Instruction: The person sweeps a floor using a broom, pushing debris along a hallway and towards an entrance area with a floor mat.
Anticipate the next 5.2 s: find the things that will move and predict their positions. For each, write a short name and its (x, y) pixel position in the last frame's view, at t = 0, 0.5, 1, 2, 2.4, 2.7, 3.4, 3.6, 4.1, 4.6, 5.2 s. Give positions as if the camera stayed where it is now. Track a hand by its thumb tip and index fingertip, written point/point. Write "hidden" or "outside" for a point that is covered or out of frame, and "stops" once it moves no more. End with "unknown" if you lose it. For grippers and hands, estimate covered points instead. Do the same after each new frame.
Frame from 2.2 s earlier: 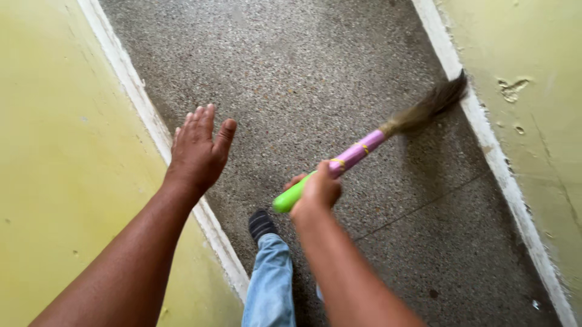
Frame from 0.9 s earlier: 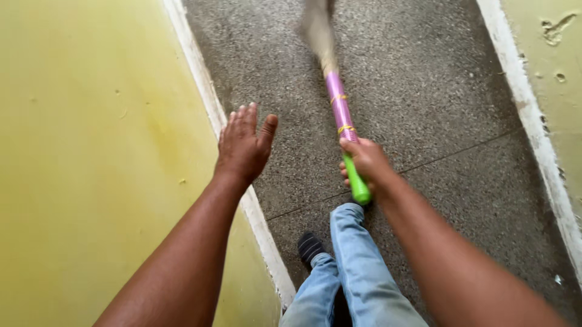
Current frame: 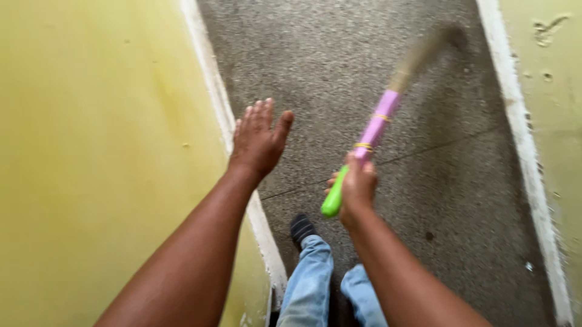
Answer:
grass broom with pink and green handle: (386, 107) (381, 121) (422, 156) (424, 207) (431, 229) (475, 264) (415, 259) (452, 274) outside (458, 320) outside
left hand: (291, 116)/(267, 98) (303, 130)/(277, 109) (354, 152)/(323, 123) (388, 230)/(354, 192) (382, 288)/(350, 243) (379, 325)/(347, 274) outside/(347, 280) outside/(346, 281) outside/(357, 297) outside outside
right hand: (351, 154)/(350, 160) (374, 164)/(371, 168) (386, 204)/(379, 206) (395, 258)/(389, 255) (420, 270)/(413, 267) (450, 288)/(436, 287) (406, 305)/(403, 292) (430, 313)/(425, 306) outside outside outside

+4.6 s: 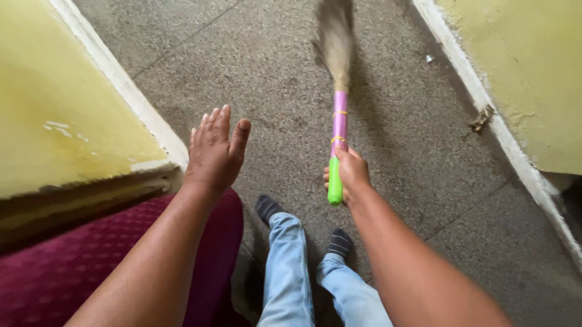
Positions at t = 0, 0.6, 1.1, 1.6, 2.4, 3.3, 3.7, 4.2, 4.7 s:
grass broom with pink and green handle: (341, 102) (381, 145) (397, 160) (444, 182) (407, 203) (457, 243) (460, 222) (480, 239) (490, 236)
left hand: (246, 125)/(223, 106) (300, 174)/(267, 147) (326, 200)/(292, 172) (343, 242)/(307, 209) (383, 259)/(348, 229) (409, 279)/(368, 244) (415, 286)/(373, 252) (448, 298)/(402, 264) (468, 316)/(422, 283)
right hand: (335, 149)/(333, 145) (357, 196)/(352, 197) (392, 214)/(388, 203) (437, 223)/(427, 223) (417, 257)/(412, 245) (441, 304)/(439, 285) (462, 271)/(457, 258) (493, 305)/(490, 274) (517, 291)/(510, 267)

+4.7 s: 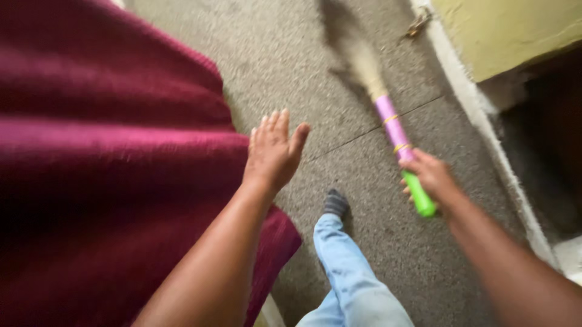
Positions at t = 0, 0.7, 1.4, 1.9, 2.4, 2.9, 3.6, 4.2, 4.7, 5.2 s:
grass broom with pink and green handle: (384, 105) (387, 142) (446, 154) (489, 140) (430, 153) (407, 150) (429, 115) outside outside outside
left hand: (305, 129)/(282, 110) (350, 181)/(321, 159) (426, 185)/(387, 165) (452, 186)/(412, 163) (438, 178)/(397, 157) (398, 190)/(356, 166) (359, 183)/(311, 152) (342, 70)/(276, 57) outside outside
right hand: (401, 163)/(407, 148) (421, 192)/(416, 174) (505, 203)/(491, 185) (532, 200)/(524, 179) (477, 234)/(469, 194) (448, 211)/(441, 187) (485, 194)/(468, 164) (544, 47)/(501, 42) outside outside

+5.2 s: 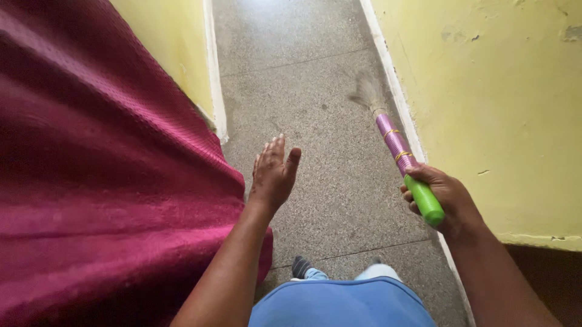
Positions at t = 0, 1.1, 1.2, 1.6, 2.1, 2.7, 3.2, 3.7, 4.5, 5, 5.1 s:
grass broom with pink and green handle: (389, 134) (327, 22) (317, 13) outside outside outside outside outside outside outside outside
left hand: (298, 151)/(280, 136) (273, 35)/(256, 41) (268, 25)/(251, 32) outside outside outside outside outside outside outside outside
right hand: (413, 169)/(407, 170) (350, 40)/(346, 47) (339, 29)/(336, 36) outside outside outside outside outside outside outside outside

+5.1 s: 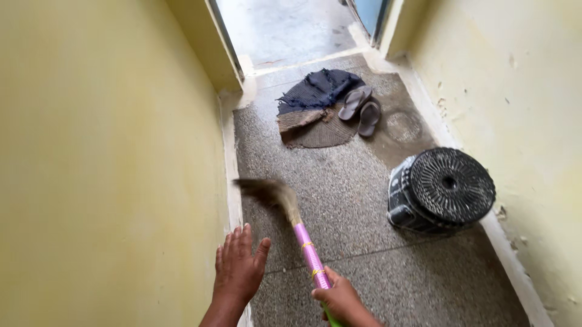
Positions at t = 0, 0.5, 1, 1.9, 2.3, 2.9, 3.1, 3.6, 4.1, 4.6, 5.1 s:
grass broom with pink and green handle: (301, 233) (290, 204) (278, 171) (296, 120) (280, 122) (289, 97) (290, 107) (270, 101) (303, 64) (343, 67) (365, 72)
left hand: (267, 243)/(244, 226) (266, 195)/(247, 184) (252, 172)/(236, 162) (256, 115)/(240, 111) (256, 103)/(239, 99) (261, 79)/(246, 76) (259, 78)/(246, 76) (250, 72)/(238, 67) (252, 55)/(242, 51) (262, 50)/(252, 46) (277, 48)/(268, 42)
right hand: (314, 297)/(324, 269) (307, 264)/(316, 243) (285, 219)/(298, 204) (306, 149)/(316, 142) (300, 152)/(307, 143) (301, 127)/(309, 121) (299, 130)/(309, 129) (277, 128)/(287, 124) (294, 89)/(314, 86) (332, 83)/(338, 87) (351, 84)/(350, 92)

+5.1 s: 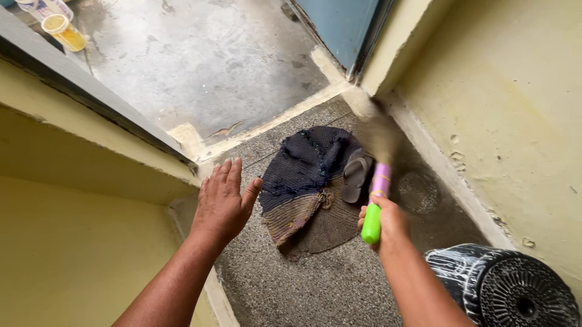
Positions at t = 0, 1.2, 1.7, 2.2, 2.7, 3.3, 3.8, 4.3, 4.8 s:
grass broom with pink and green handle: (383, 171) (407, 248) (455, 252) (512, 252) (520, 239) (537, 227) (522, 232) (505, 232) (462, 236)
left hand: (258, 182)/(235, 159) (311, 202)/(290, 172) (395, 230)/(363, 196) (474, 276)/(426, 237) (485, 254)/(437, 220) (512, 239)/(454, 214) (506, 246)/(448, 219) (470, 258)/(416, 232) (451, 236)/(404, 209)
right hand: (369, 192)/(366, 197) (371, 291)/(380, 285) (453, 301)/(445, 283) (535, 300)/(513, 285) (551, 283)/(530, 275) outside/(560, 254) (564, 258)/(547, 255) (540, 273)/(526, 270) (474, 285)/(463, 283)

